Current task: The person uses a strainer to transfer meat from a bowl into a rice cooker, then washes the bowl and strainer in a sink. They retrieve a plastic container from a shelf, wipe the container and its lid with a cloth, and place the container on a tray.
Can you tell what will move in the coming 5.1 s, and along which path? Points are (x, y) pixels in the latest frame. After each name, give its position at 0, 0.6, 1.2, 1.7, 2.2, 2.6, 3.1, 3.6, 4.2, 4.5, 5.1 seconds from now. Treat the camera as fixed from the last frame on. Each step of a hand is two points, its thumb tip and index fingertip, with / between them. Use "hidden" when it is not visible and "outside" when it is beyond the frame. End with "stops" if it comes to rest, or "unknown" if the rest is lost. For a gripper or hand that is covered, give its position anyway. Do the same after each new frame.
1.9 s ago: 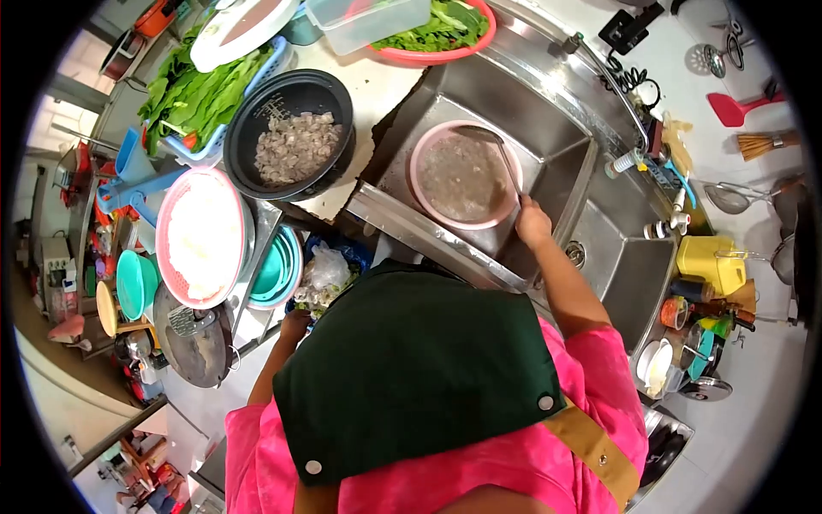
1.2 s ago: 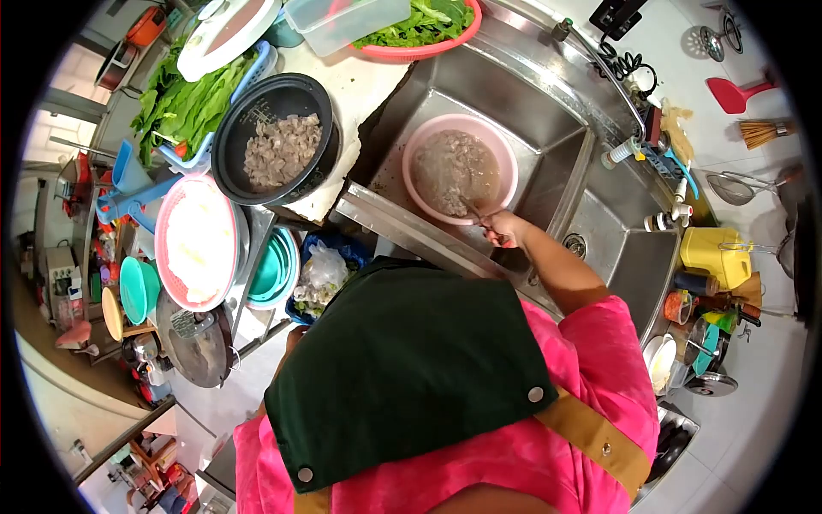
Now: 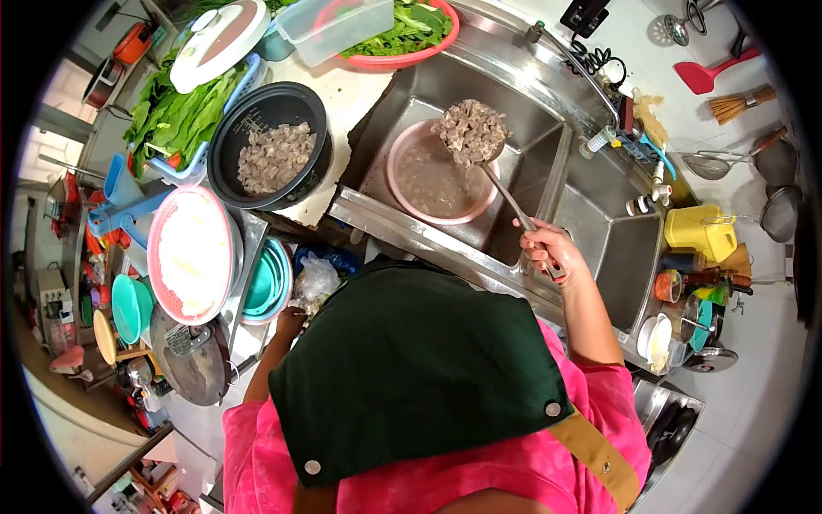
long-handled metal strainer: (477, 144) (471, 159) (453, 180) (472, 139) (472, 141) (449, 175) (363, 88) (264, 92) (447, 133) (472, 152) (427, 179)
right hand: (529, 233)/(518, 225) (511, 225)/(506, 222) (484, 228)/(485, 230) (508, 223)/(499, 215) (512, 224)/(506, 215) (488, 228)/(487, 228) (479, 218)/(462, 197) (398, 195)/(394, 164) (497, 198)/(496, 185) (508, 194)/(509, 197) (457, 206)/(460, 210)

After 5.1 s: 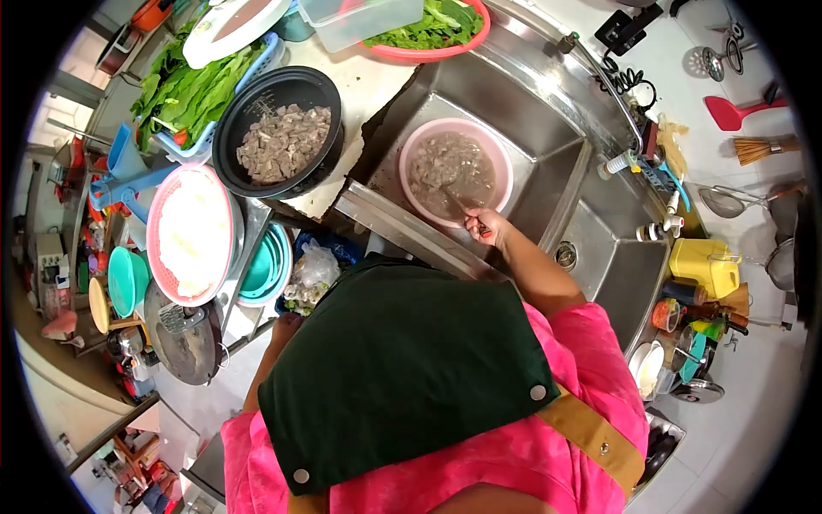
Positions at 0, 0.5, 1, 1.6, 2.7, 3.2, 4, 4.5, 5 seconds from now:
long-handled metal strainer: (439, 180) (457, 172) (475, 159) (460, 175) (502, 140) (470, 187) (466, 193) (316, 72) (323, 40)
left hand: (302, 318)/(298, 319) (301, 313)/(297, 313) (303, 300)/(299, 298) (304, 302)/(298, 298) (301, 306)/(296, 305) (304, 303)/(299, 298) (303, 310)/(297, 307) (307, 317)/(302, 314) (306, 326)/(301, 325)
right hand: (466, 211)/(469, 215) (494, 235)/(493, 236) (514, 242)/(508, 234) (492, 237)/(491, 234) (533, 247)/(528, 233) (497, 241)/(498, 243) (499, 251)/(500, 252) (442, 234)/(430, 192) (432, 199)/(435, 164)

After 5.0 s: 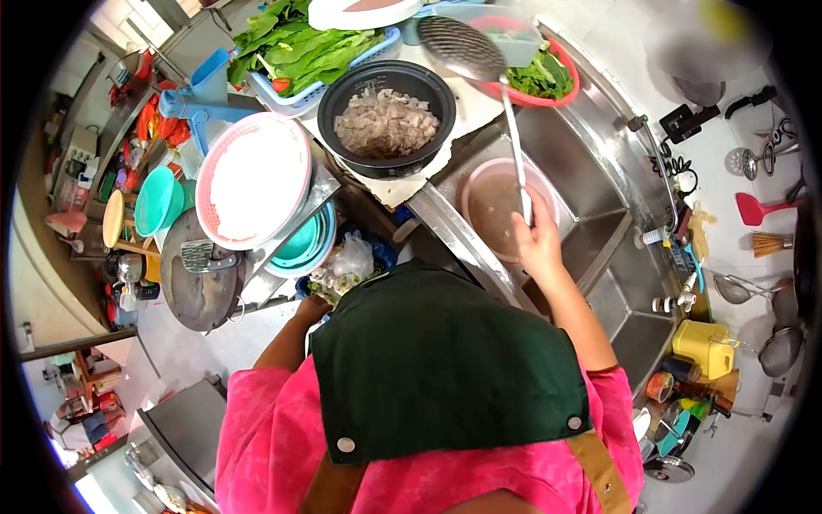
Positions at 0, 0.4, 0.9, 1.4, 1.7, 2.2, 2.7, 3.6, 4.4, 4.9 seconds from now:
long-handled metal strainer: (471, 55) (544, 180) (539, 221) (501, 212) (504, 207) (542, 203) (572, 183) (562, 189) (552, 202) (537, 125)
left hand: (332, 309)/(325, 307) (334, 302)/(329, 304) (338, 301)/(333, 301) (333, 304)/(327, 302) (335, 295)/(330, 294) (341, 286)/(336, 282) (344, 289)/(339, 284) (345, 288)/(339, 285) (347, 284)/(340, 281) (343, 289)/(336, 287)
right hand: (517, 218)/(527, 190) (557, 263)/(563, 246) (551, 264)/(547, 266) (522, 253)/(520, 257) (532, 260)/(530, 263) (571, 280)/(564, 273) (590, 285)/(584, 270) (569, 276)/(566, 269) (560, 283)/(558, 277) (572, 270)/(563, 246)

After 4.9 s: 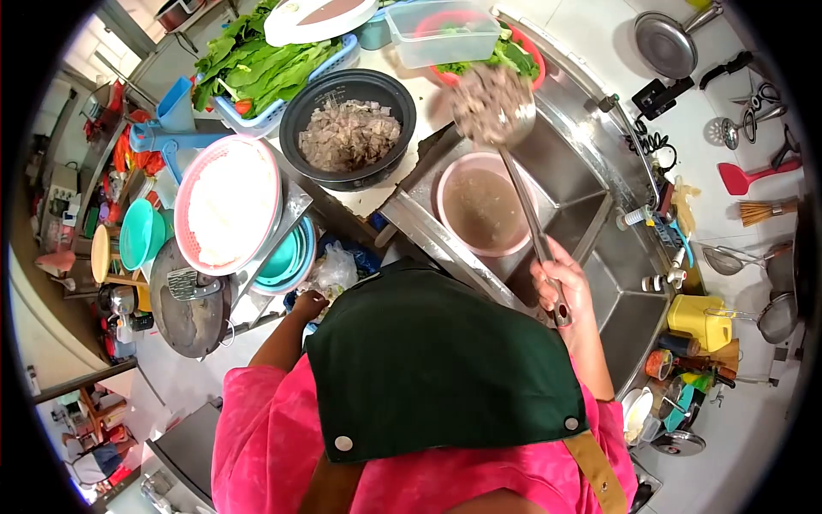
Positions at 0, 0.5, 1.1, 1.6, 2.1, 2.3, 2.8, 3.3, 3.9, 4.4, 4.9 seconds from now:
long-handled metal strainer: (497, 120) (387, 71) (510, 177) (516, 212) (479, 201) (488, 196) (520, 207) (477, 210) (508, 189) (546, 178) (549, 172)
left hand: (327, 302)/(321, 300) (325, 312)/(319, 311) (325, 308)/(319, 307) (326, 312)/(319, 311) (321, 308)/(318, 307) (324, 307)/(321, 306) (324, 306)/(321, 305) (321, 319)/(316, 318) (323, 303)/(319, 301) (330, 286)/(326, 298) (332, 299)/(323, 301)
right hand: (547, 265)/(536, 240) (469, 222)/(470, 190) (536, 250)/(537, 234) (534, 255)/(533, 257) (505, 245)/(505, 248) (516, 248)/(514, 250) (536, 256)/(534, 254) (498, 242)/(498, 246) (529, 253)/(525, 249) (560, 274)/(555, 265) (568, 273)/(561, 263)

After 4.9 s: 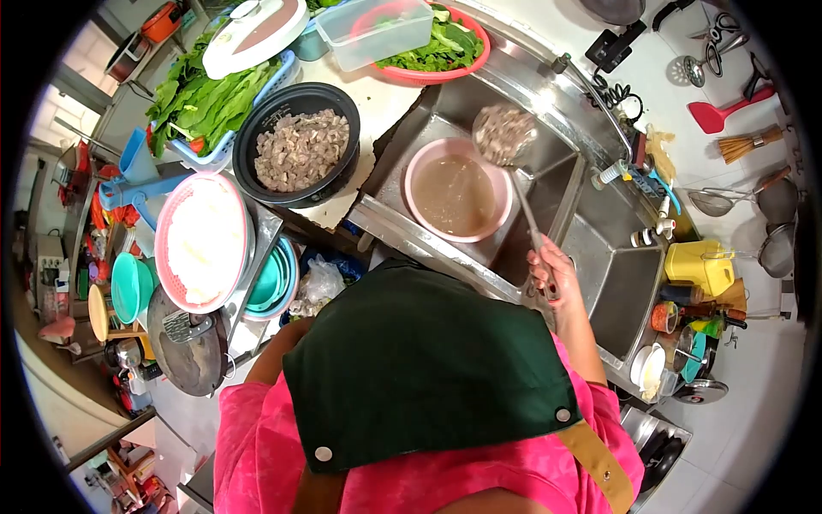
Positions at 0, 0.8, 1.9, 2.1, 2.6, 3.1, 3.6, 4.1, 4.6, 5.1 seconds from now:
long-handled metal strainer: (506, 145) (480, 180) (464, 98) (473, 158) (483, 185) (444, 192) (484, 173) (473, 204) (449, 179) (492, 148)
left hand: (322, 313)/(315, 316) (317, 319)/(312, 316) (313, 329)/(310, 327) (314, 330)/(310, 327) (316, 323)/(311, 322) (314, 322)/(312, 319) (314, 325)/(310, 323) (316, 328)/(312, 327) unknown
right hand: (545, 246)/(536, 237) (512, 257)/(504, 252) (513, 232)/(519, 208) (521, 232)/(519, 213) (501, 224)/(498, 228) (481, 230)/(478, 235) (517, 224)/(515, 221) (511, 233)/(508, 236) (479, 223)/(479, 225) (530, 235)/(522, 222)

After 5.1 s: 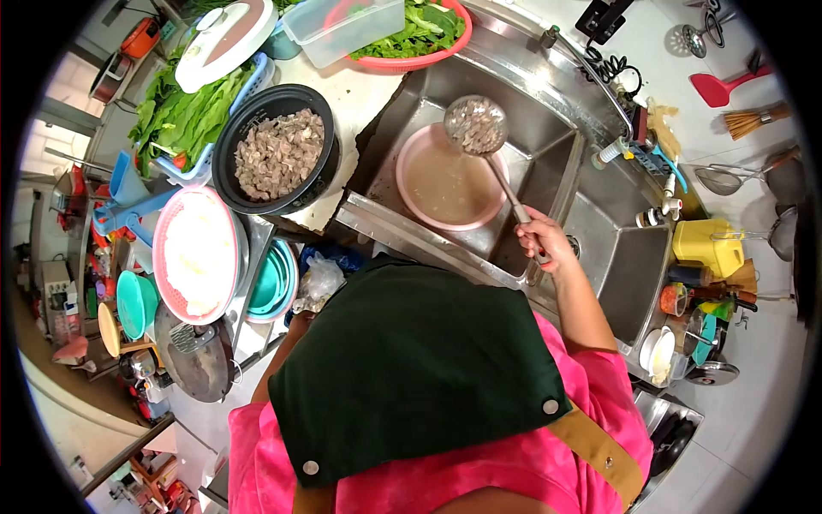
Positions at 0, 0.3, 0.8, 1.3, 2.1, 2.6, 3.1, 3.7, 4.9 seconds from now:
long-handled metal strainer: (478, 134) (478, 140) (496, 123) (455, 163) (329, 54) (469, 149) (457, 198) (453, 161) (442, 174)
right hand: (524, 225)/(516, 211) (515, 232)/(510, 223) (529, 248)/(523, 227) (504, 257)/(494, 242) (441, 212)/(444, 178) (518, 211)/(515, 195) (478, 213)/(476, 217) (486, 215)/(480, 215) (469, 209)/(469, 215)

